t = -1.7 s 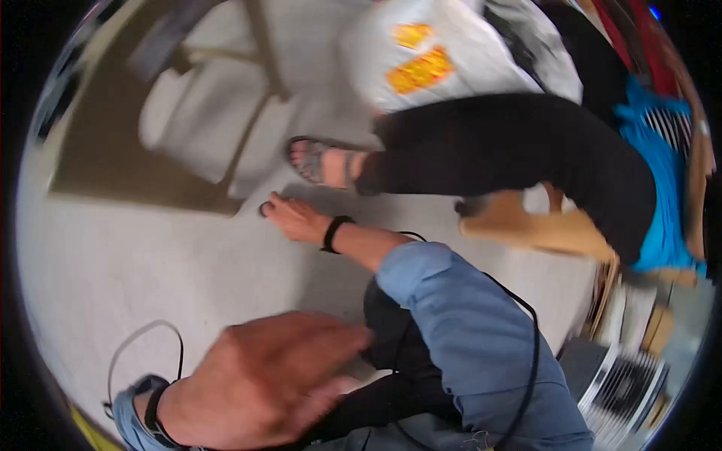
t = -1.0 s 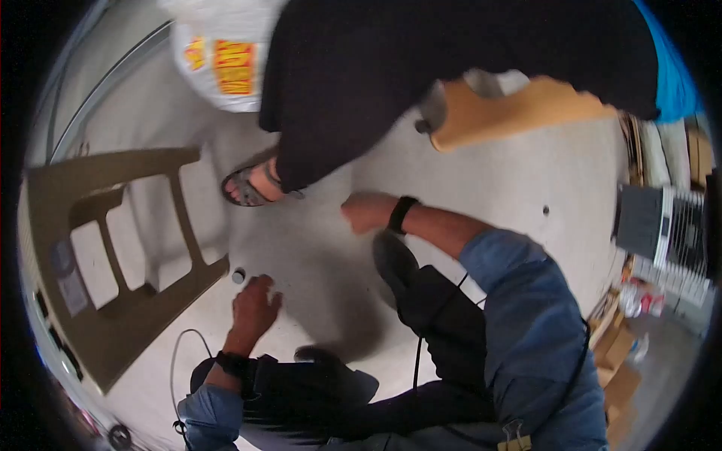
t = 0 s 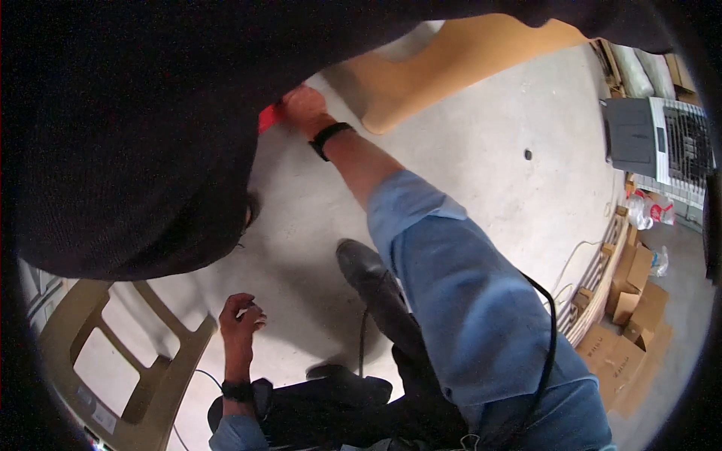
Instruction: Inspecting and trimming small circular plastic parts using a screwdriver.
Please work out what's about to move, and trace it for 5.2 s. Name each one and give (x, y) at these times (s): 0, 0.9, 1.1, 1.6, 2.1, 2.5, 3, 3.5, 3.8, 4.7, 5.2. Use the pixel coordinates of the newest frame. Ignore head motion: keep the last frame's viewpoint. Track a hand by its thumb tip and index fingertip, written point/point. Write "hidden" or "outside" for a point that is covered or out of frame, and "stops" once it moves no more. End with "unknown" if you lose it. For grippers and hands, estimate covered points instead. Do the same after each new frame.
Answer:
handful of black plastic discs: (243, 312) (342, 260) (336, 270) (349, 238) (349, 235) (377, 211) (385, 198) (348, 222) (373, 204) (361, 210) (336, 246)
black plastic disc: (351, 23) (351, 23) (351, 23) (351, 23) (351, 23) (351, 23) (351, 23) (351, 23) (360, 19) (470, 113) hidden
left hand: (254, 311)/(249, 300) (305, 226)/(331, 228) (322, 238)/(330, 243) (338, 215)/(340, 230) (336, 211)/(343, 220) (357, 191)/(366, 198) (368, 179)/(377, 181) (347, 209)/(342, 204) (365, 192)/(366, 186) (329, 197)/(356, 180) (310, 215)/(331, 200)
right hand: (279, 102)/(275, 92) (365, 254)/(367, 223) (476, 177)/(480, 170) (506, 149)/(519, 145) (421, 116)/(416, 98) (385, 106)/(381, 96) (451, 38)/(450, 30) (489, 59)/(487, 48) (358, 19)/(356, 7) (472, 64)/(463, 56) (359, 266)/(338, 243)

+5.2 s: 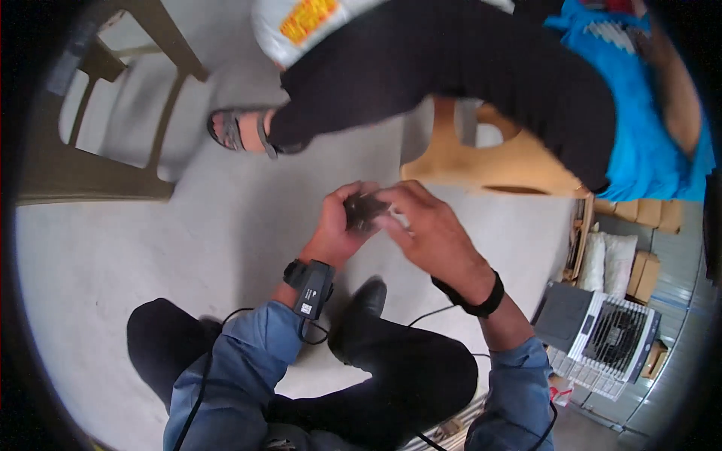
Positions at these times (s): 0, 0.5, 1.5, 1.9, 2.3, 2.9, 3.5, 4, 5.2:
handful of black plastic discs: (363, 211) (319, 182) hidden hidden (330, 180) (287, 250) hidden hidden hidden
left hand: (356, 181)/(376, 185) (307, 158)/(328, 159) (341, 198)/(340, 185) (347, 170)/(343, 163) (326, 150)/(336, 155) (269, 222)/(290, 224) unknown

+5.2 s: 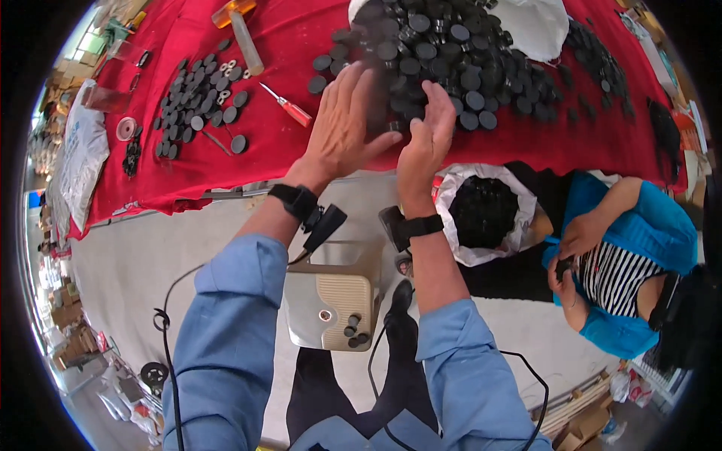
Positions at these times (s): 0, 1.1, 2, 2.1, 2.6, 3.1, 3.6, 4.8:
small bunch of black plastic discs: (355, 333) (360, 324) (346, 314) (347, 316) (355, 313) (359, 302) (372, 283) (394, 80)
left hand: (395, 132)/(373, 67) (405, 117)/(413, 76) (400, 100)/(407, 63) (402, 101)/(409, 63) (405, 104)/(411, 64) (403, 119)/(412, 80) (398, 131)/(405, 93) (379, 125)/(382, 83)
right hand: (416, 122)/(434, 84) (347, 324)/(378, 325) (335, 314)/(349, 320) (339, 311)/(351, 320) (354, 313)/(368, 315) (357, 299)/(365, 299) (369, 276)/(376, 275) (389, 113)/(398, 82)

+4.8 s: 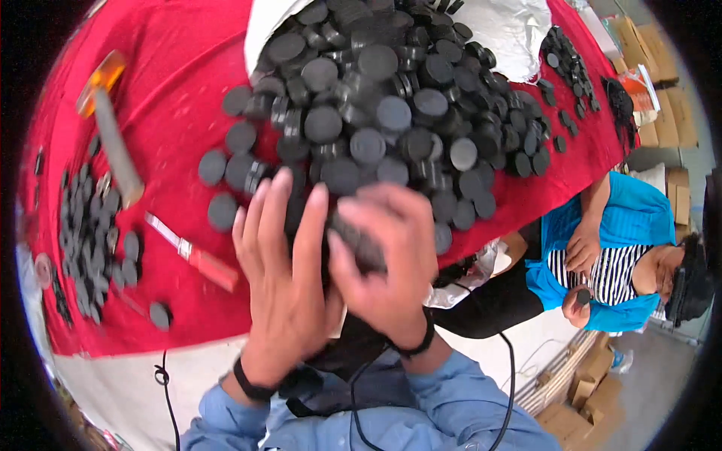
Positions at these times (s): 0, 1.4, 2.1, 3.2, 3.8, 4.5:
small bunch of black plastic discs: (359, 242) (399, 203) (306, 328) (255, 377) stops
left hand: (328, 251)/(317, 190) (299, 196)/(288, 184) (241, 313)/(290, 293) (259, 372)/(268, 356) (278, 385)/(270, 364) (272, 374)/(264, 359)
right hand: (339, 235)/(350, 201) (387, 194)/(402, 173) (295, 335)/(276, 301) (281, 377)/(258, 360) (291, 384)/(269, 367) (290, 376)/(274, 362)

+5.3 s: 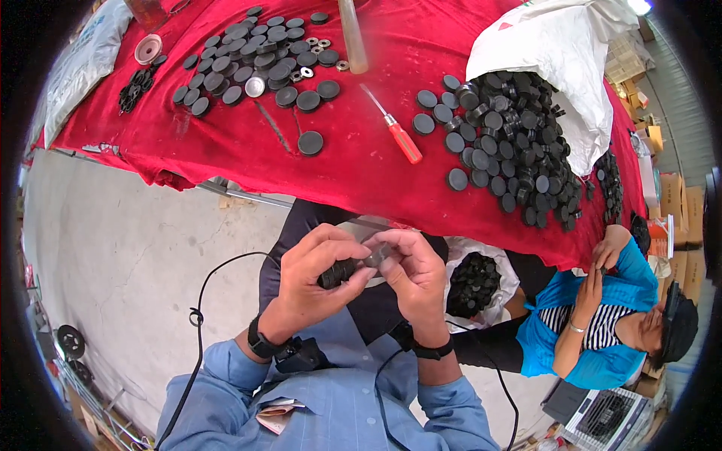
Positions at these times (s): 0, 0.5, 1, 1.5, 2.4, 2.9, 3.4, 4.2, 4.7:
red-handled screwdriver: (395, 126) (395, 126) (395, 126) (395, 126) (395, 126) (395, 126) (403, 134) (395, 302) (383, 290)
small bunch of black plastic discs: (337, 273) (339, 269) (331, 271) (330, 270) hidden hidden (271, 257) (313, 278) (320, 283)
black grooved plastic disc: (379, 256) (378, 259) (378, 255) (375, 267) (369, 267) (348, 263) (276, 218) (320, 244) (330, 251)
left hand: (366, 272)/(364, 251) (366, 269)/(368, 251) (362, 266)/(364, 242) (356, 277)/(355, 260) (356, 281)/(357, 252) (348, 289)/(322, 274) (251, 204)/(271, 252) (298, 222)/(315, 275) (310, 236)/(322, 280)
right hand: (381, 260)/(380, 236) (380, 269)/(391, 246) (383, 264)/(385, 247) (374, 276)/(391, 246) (378, 276)/(381, 255) (371, 251)/(367, 236) (404, 147)/(409, 132) (410, 313)/(391, 283) (393, 319)/(387, 288)

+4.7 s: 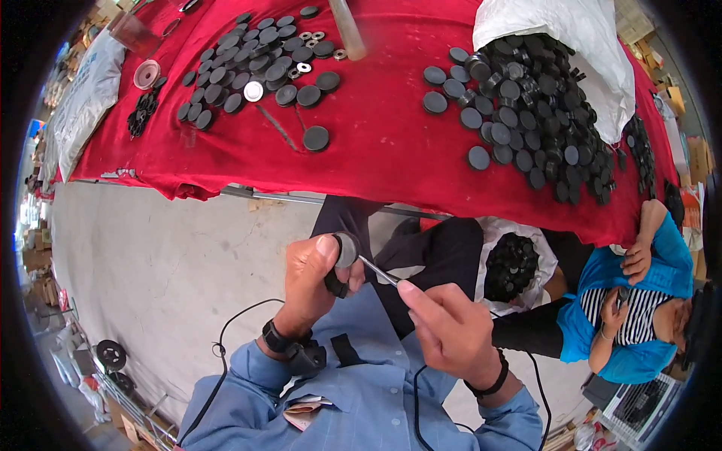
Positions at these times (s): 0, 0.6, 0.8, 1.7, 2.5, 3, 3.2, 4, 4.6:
red-handled screwdriver: (404, 285) (410, 262) (413, 261) (437, 264) (436, 271) (449, 266) (448, 275) (447, 260) (455, 296)
small bunch of black plastic discs: (336, 283) (334, 288) (365, 303) (359, 293) (357, 283) (351, 278) (352, 276) (361, 277) (366, 308)
black grooved plastic disc: (344, 249) (345, 245) (378, 269) (412, 280) (403, 271) (399, 266) (399, 265) (407, 261) (412, 295)
left hand: (320, 236)/(340, 279) (327, 227)/(340, 279) (355, 260)/(373, 288) (399, 301)/(396, 268) (392, 289)/(396, 255) (389, 285)/(390, 255) (387, 283)/(389, 258) (392, 277)/(390, 250) (397, 301)/(395, 282)
right hand: (417, 315)/(406, 283) (398, 280)/(400, 252) (387, 283)/(394, 256) (427, 279)/(415, 262) (429, 274)/(419, 252) (424, 271)/(422, 251) (419, 284)/(416, 254) (424, 267)/(422, 249) (415, 298)/(421, 276)

